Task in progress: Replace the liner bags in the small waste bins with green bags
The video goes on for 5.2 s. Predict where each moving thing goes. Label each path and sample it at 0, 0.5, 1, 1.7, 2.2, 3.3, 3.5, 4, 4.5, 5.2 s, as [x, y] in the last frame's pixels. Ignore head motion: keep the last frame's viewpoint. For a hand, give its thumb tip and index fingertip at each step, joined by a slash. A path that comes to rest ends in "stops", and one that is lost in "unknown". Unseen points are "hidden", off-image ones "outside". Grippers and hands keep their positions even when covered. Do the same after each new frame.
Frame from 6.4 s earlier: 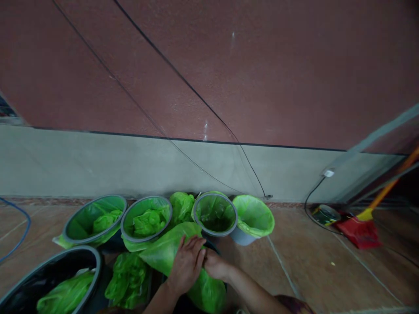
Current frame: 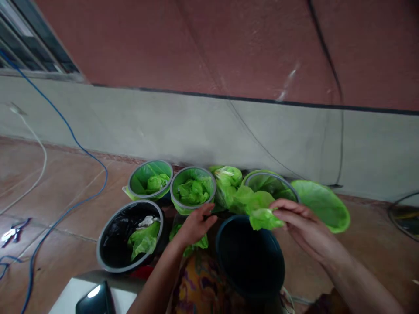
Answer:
empty green liner bag: [257, 208] [310, 227] [302, 226] [305, 222] [313, 241] [286, 218] [288, 217] [301, 222] [301, 225] [299, 230]
left hand: [216, 219]/[216, 206] [305, 241]/[303, 231] [290, 225]/[289, 221] [245, 194]/[246, 193] [268, 210]/[275, 216] [253, 205]/[257, 199] [264, 209]/[269, 204] [270, 210]/[278, 207] [248, 200]/[253, 201] [256, 202]/[260, 202]
right hand: [271, 212]/[268, 212] [334, 212]/[318, 207] [319, 221]/[305, 206] [380, 225]/[369, 208] [293, 219]/[284, 216] [305, 220]/[307, 200] [298, 216]/[290, 207] [331, 211]/[317, 202] [361, 213]/[351, 202] [347, 211]/[333, 205]

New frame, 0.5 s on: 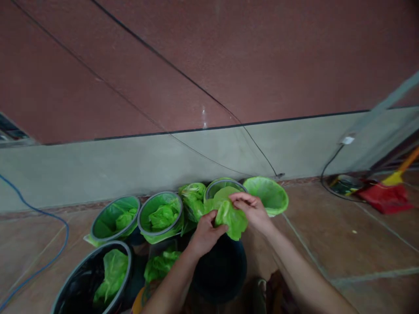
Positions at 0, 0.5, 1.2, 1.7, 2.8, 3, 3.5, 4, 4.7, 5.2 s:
empty green liner bag: [228, 215] [228, 216] [232, 212] [237, 225] [220, 213] [222, 213] [227, 213] [227, 215] [226, 219] [231, 220]
left hand: [228, 226]/[228, 220] [218, 218]/[219, 215] [186, 205]/[186, 204] [206, 212]/[209, 215] [198, 212]/[200, 206] [207, 212]/[209, 207] [209, 211]/[213, 207] [192, 209]/[193, 208] [199, 209]/[200, 208] [194, 211]/[197, 208]
right hand: [234, 199]/[228, 198] [239, 208]/[230, 200] [276, 198]/[271, 188] [222, 212]/[218, 213] [232, 211]/[228, 195] [226, 209]/[220, 204] [238, 198]/[231, 195] [256, 194]/[251, 188] [246, 195]/[242, 194] [258, 198]/[263, 184]

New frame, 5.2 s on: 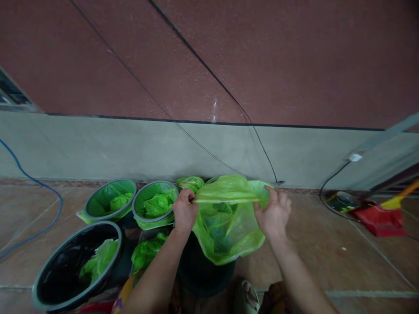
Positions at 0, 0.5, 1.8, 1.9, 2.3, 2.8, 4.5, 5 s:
empty green liner bag: [227, 218] [220, 221] [222, 206] [222, 206] [227, 209] [227, 211] [156, 195] [179, 202]
left hand: [190, 204]/[193, 201] [201, 208]/[205, 205] [198, 202]/[203, 197] [202, 203]/[206, 199] [191, 197]/[194, 193] [191, 195]/[193, 194] [168, 188]/[165, 186] [210, 207]/[215, 206]
right hand: [258, 201]/[265, 187] [226, 204]/[223, 202] [234, 199]/[239, 187] [228, 201]/[228, 190] [257, 192]/[254, 188] [264, 199]/[271, 187] [248, 207]/[251, 201] [229, 207]/[221, 195]

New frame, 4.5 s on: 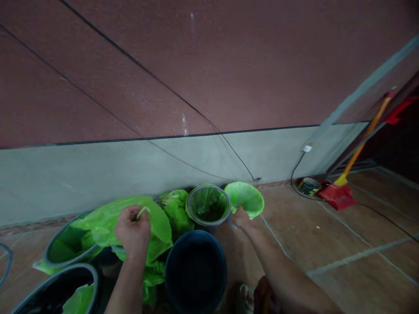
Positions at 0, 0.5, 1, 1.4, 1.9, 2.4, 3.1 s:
empty green liner bag: [131, 222] [158, 224] [188, 212] [193, 220] [187, 234] [197, 215] [212, 251]
left hand: [144, 211]/[141, 210] [191, 221]/[196, 219] [160, 221]/[162, 221] [147, 222]/[147, 226] [168, 223]/[171, 226] [144, 224]/[146, 218] [135, 289]/[152, 273]
right hand: [230, 211]/[232, 205] [209, 217]/[201, 206] [232, 198]/[229, 192] [237, 200]/[238, 190] [204, 219]/[200, 210] [247, 198]/[243, 190] [272, 265]/[261, 261]

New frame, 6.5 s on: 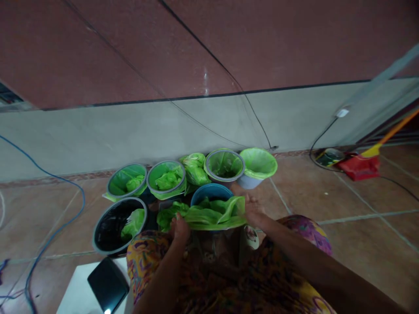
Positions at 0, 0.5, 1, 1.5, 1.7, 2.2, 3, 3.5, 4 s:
empty green liner bag: [211, 215] [217, 214] [218, 209] stops
right hand: [245, 210]/[244, 197] [227, 205]/[225, 207] [229, 188]/[229, 192] unknown

